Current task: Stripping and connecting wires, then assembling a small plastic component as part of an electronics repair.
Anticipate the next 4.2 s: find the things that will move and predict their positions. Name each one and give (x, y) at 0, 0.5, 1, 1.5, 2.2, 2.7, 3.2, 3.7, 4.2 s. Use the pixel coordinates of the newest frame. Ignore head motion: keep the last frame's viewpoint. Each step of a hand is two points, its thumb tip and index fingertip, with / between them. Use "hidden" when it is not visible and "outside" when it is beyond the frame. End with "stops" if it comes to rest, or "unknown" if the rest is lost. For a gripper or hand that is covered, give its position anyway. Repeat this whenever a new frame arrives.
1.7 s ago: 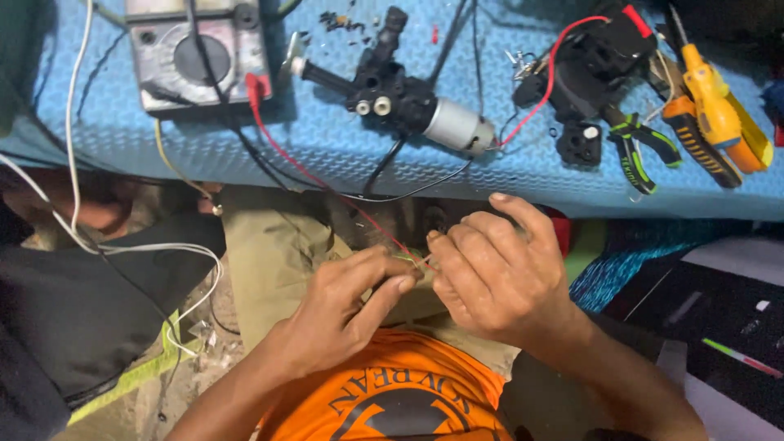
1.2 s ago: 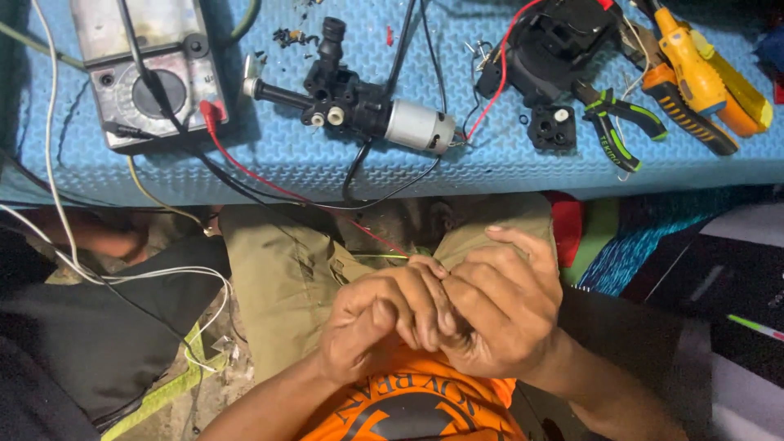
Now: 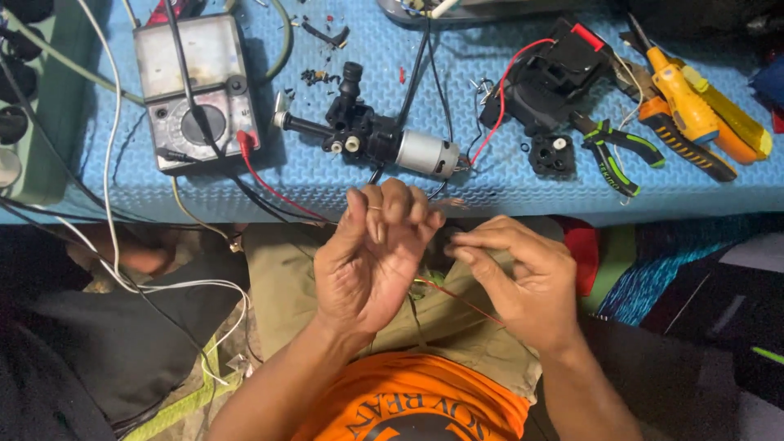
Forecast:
short thin copper wire: (463, 205) (498, 228) (476, 265) (478, 258) (570, 167) (561, 163) (559, 230) (563, 225) (548, 232)
left hand: (349, 194)/(370, 238) (448, 250)/(461, 278) (499, 268)/(500, 235) (495, 264)/(498, 254) (443, 246)/(446, 236) (485, 234)/(485, 211) (505, 232)/(506, 215) (525, 266)/(525, 249) (514, 267)/(514, 255)
right hand: (462, 261)/(457, 245) (483, 248)/(470, 230) (493, 266)/(494, 245) (495, 275)/(497, 255) (567, 180)/(575, 163) (574, 170)/(570, 162) (567, 196)/(576, 191) (567, 199)/(573, 196) (542, 211)/(558, 206)

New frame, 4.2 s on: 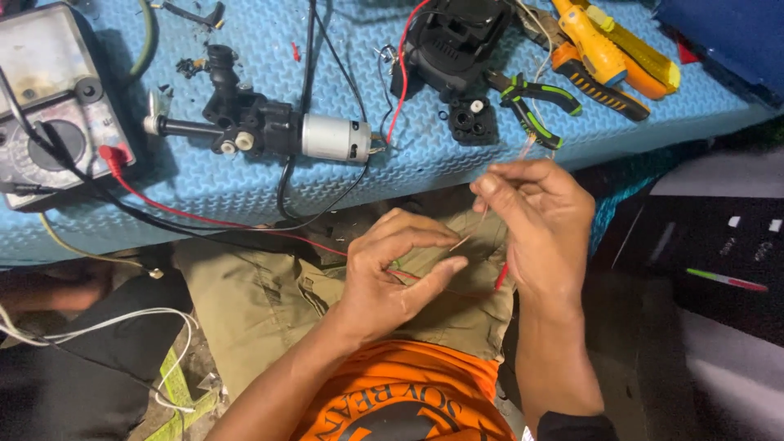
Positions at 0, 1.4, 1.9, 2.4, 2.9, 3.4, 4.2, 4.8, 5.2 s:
small black plastic housing with white plug: (473, 121) (473, 121) (473, 121) (473, 121) (468, 131) (459, 189) (429, 212) stops
short thin copper wire: (488, 206) (436, 242) (496, 184) (480, 131) (480, 142) (472, 230) (412, 221) (408, 214) (411, 209)
left hand: (456, 252)/(453, 239) (401, 219)/(401, 215) (400, 230)/(393, 194) (469, 186)/(451, 134) (461, 171)/(439, 119) (452, 212)/(442, 161) (397, 239)/(388, 185) (403, 244)/(390, 194) (405, 243)/(392, 199)
right hand: (481, 183)/(497, 174) (453, 266)/(448, 256) (498, 154)/(506, 145) (486, 131)/(488, 130) (489, 148)/(492, 146) (479, 212)/(489, 204) (418, 239)/(424, 226) (415, 234)/(420, 223) (419, 232)/(424, 219)

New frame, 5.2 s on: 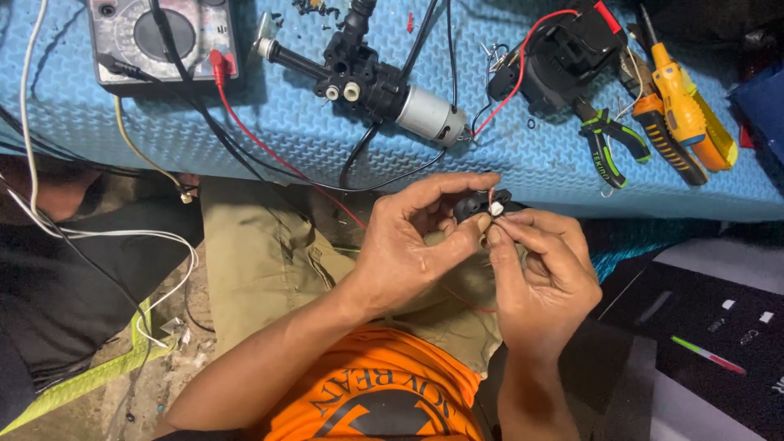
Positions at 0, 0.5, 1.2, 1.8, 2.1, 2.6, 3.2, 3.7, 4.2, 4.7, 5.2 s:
small black plastic housing with white plug: (484, 207) (483, 209) (465, 212) (458, 226) (466, 234) (475, 247) (463, 259) (452, 262) (449, 266) (457, 262) (454, 262)
short thin copper wire: (491, 201) (492, 202) (469, 206) (462, 225) (469, 234) hidden hidden (472, 258) (476, 259) (460, 250) (480, 259)
left hand: (485, 230)/(486, 185) (480, 231)/(489, 188) (463, 228)/(470, 197) (466, 243)/(471, 213) (466, 253)/(484, 223) (470, 258)/(488, 238) (465, 258)/(481, 246) (448, 249)/(461, 239) (449, 255)/(454, 207) (438, 261)/(455, 234) (442, 252)/(446, 245)
right hand: (490, 225)/(503, 213) (488, 239)/(498, 226) (477, 245)/(494, 234) (476, 253)/(493, 229) (484, 261)/(498, 234) (488, 270)/(501, 245) (482, 273)/(497, 255) (493, 267)/(498, 256) (485, 265)/(496, 243) (491, 264)/(501, 252) (486, 267)/(498, 257)

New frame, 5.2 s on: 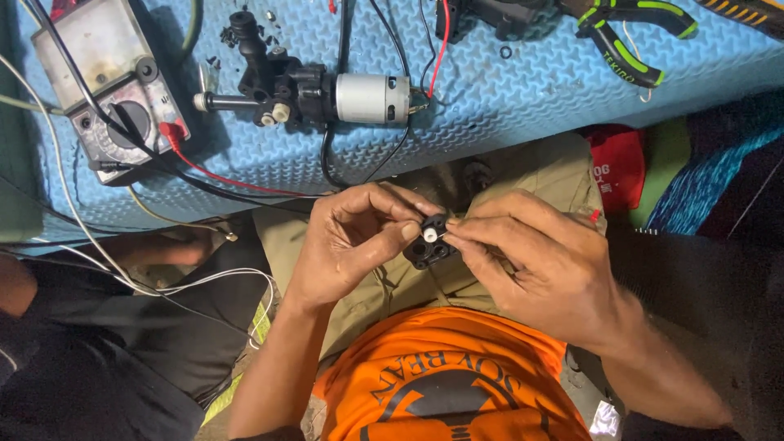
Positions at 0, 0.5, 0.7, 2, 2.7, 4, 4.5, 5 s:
small black plastic housing with white plug: (429, 243) (426, 248) (425, 248) (421, 235) (405, 219) (393, 228) stops
short thin copper wire: (442, 235) hidden hidden (442, 228) (439, 208) (423, 253) (427, 250) (415, 258)
left hand: (411, 235)/(407, 229) (419, 235)/(420, 228) (420, 239)/(417, 225) (426, 262)/(412, 199) (413, 244)/(396, 189) (403, 247)/(402, 214) (400, 246)/(400, 211) (400, 240)/(399, 208)
right hand: (457, 241)/(458, 228) (459, 241)/(448, 227) (457, 237)/(450, 229) (462, 236)/(449, 229) (448, 228)/(443, 217) (435, 244)/(423, 211) (439, 239)/(433, 220) (440, 233)/(432, 220)

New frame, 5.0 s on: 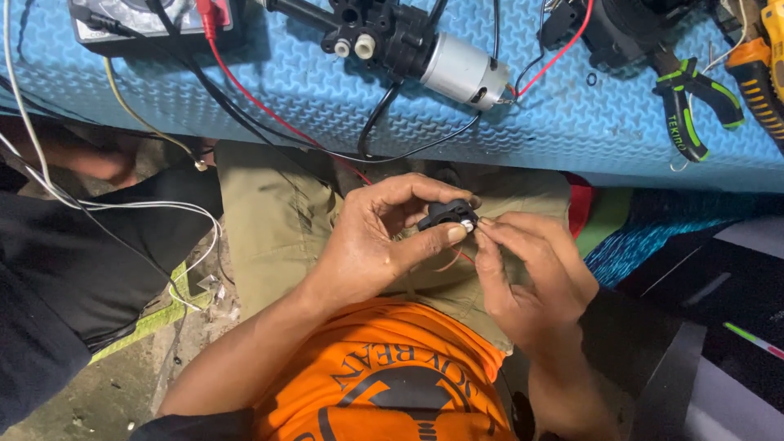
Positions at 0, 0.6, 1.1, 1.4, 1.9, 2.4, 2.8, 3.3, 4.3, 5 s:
short thin copper wire: (453, 258) (463, 253) (463, 237) hidden hidden hidden hidden hidden (481, 242) hidden
left hand: (454, 238)/(465, 205) (453, 235)/(460, 199) (455, 232)/(456, 195) (450, 232)/(443, 197) (447, 231)/(438, 205) (444, 229)/(436, 203) (444, 224)/(441, 197) (447, 224)/(440, 198) (447, 234)/(457, 209) (448, 242)/(465, 207)
right hand: (483, 240)/(492, 226) (485, 231)/(494, 226) (475, 235)/(488, 221) (460, 239)/(482, 216) (460, 236)/(476, 213) (467, 233)/(475, 215) (472, 235)/(476, 210) (470, 223)/(476, 207) (468, 231)/(481, 218) (467, 243)/(480, 232)

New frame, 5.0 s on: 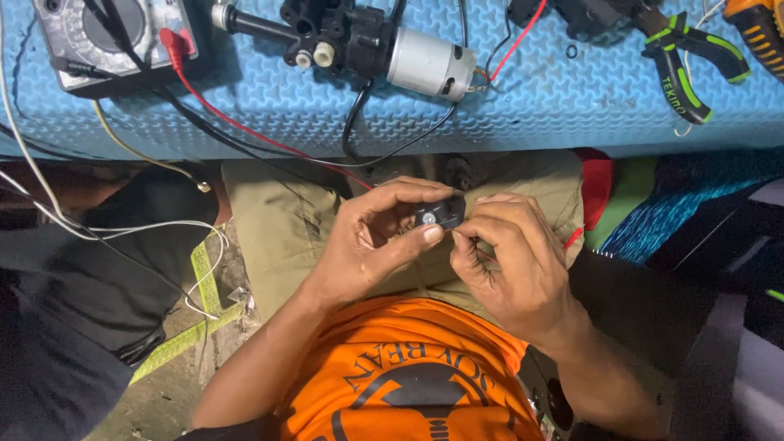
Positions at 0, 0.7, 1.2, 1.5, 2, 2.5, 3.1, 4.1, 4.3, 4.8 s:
small black plastic housing with white plug: (441, 213) (438, 213) (439, 235) (444, 232) (449, 222) (454, 214) (451, 218) (456, 216) (457, 218) (462, 211)
short thin copper wire: hidden hidden hidden (494, 248) (492, 244) (491, 240) (472, 232) (490, 245) stops
left hand: (433, 238)/(446, 201) (443, 259)/(449, 169) (442, 257)/(442, 221) (440, 255)/(441, 236) (439, 248)/(457, 180) (447, 237)/(445, 213) (447, 241)/(441, 212) (451, 239)/(459, 201) (447, 233)/(458, 183) (449, 237)/(461, 205)
right hand: (454, 237)/(463, 224) (450, 233)/(466, 226) (465, 243)/(474, 230) (473, 252)/(479, 234) (470, 237)/(479, 223) (471, 242)/(479, 226) (472, 237)/(479, 230) (468, 231)/(482, 220) (469, 228)/(484, 220) (467, 239)/(482, 223)

